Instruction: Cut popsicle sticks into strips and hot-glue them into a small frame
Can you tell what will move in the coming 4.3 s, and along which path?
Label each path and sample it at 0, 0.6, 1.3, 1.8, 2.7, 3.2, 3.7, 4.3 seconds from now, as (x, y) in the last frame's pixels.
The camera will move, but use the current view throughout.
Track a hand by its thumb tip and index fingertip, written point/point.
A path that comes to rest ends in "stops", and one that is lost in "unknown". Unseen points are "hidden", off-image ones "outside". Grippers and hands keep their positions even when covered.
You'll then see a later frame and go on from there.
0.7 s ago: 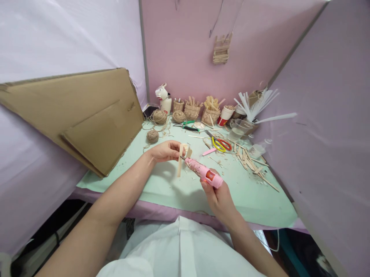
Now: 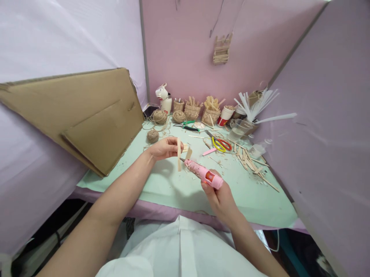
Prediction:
pink hot glue gun: (202, 172) (201, 174) (223, 176) (227, 178) (236, 182) stops
wooden popsicle stick strip: (179, 155) (178, 154) (179, 153) (184, 162) (199, 162) (196, 162) (195, 162) (194, 160)
left hand: (180, 149)/(181, 148) (179, 148)/(181, 146) (179, 148)/(181, 147) (186, 163)/(187, 161) (191, 154)/(197, 149) (194, 155)/(198, 154) stops
right hand: (203, 181)/(196, 177) (202, 182)/(196, 177) (224, 183)/(228, 187) unknown

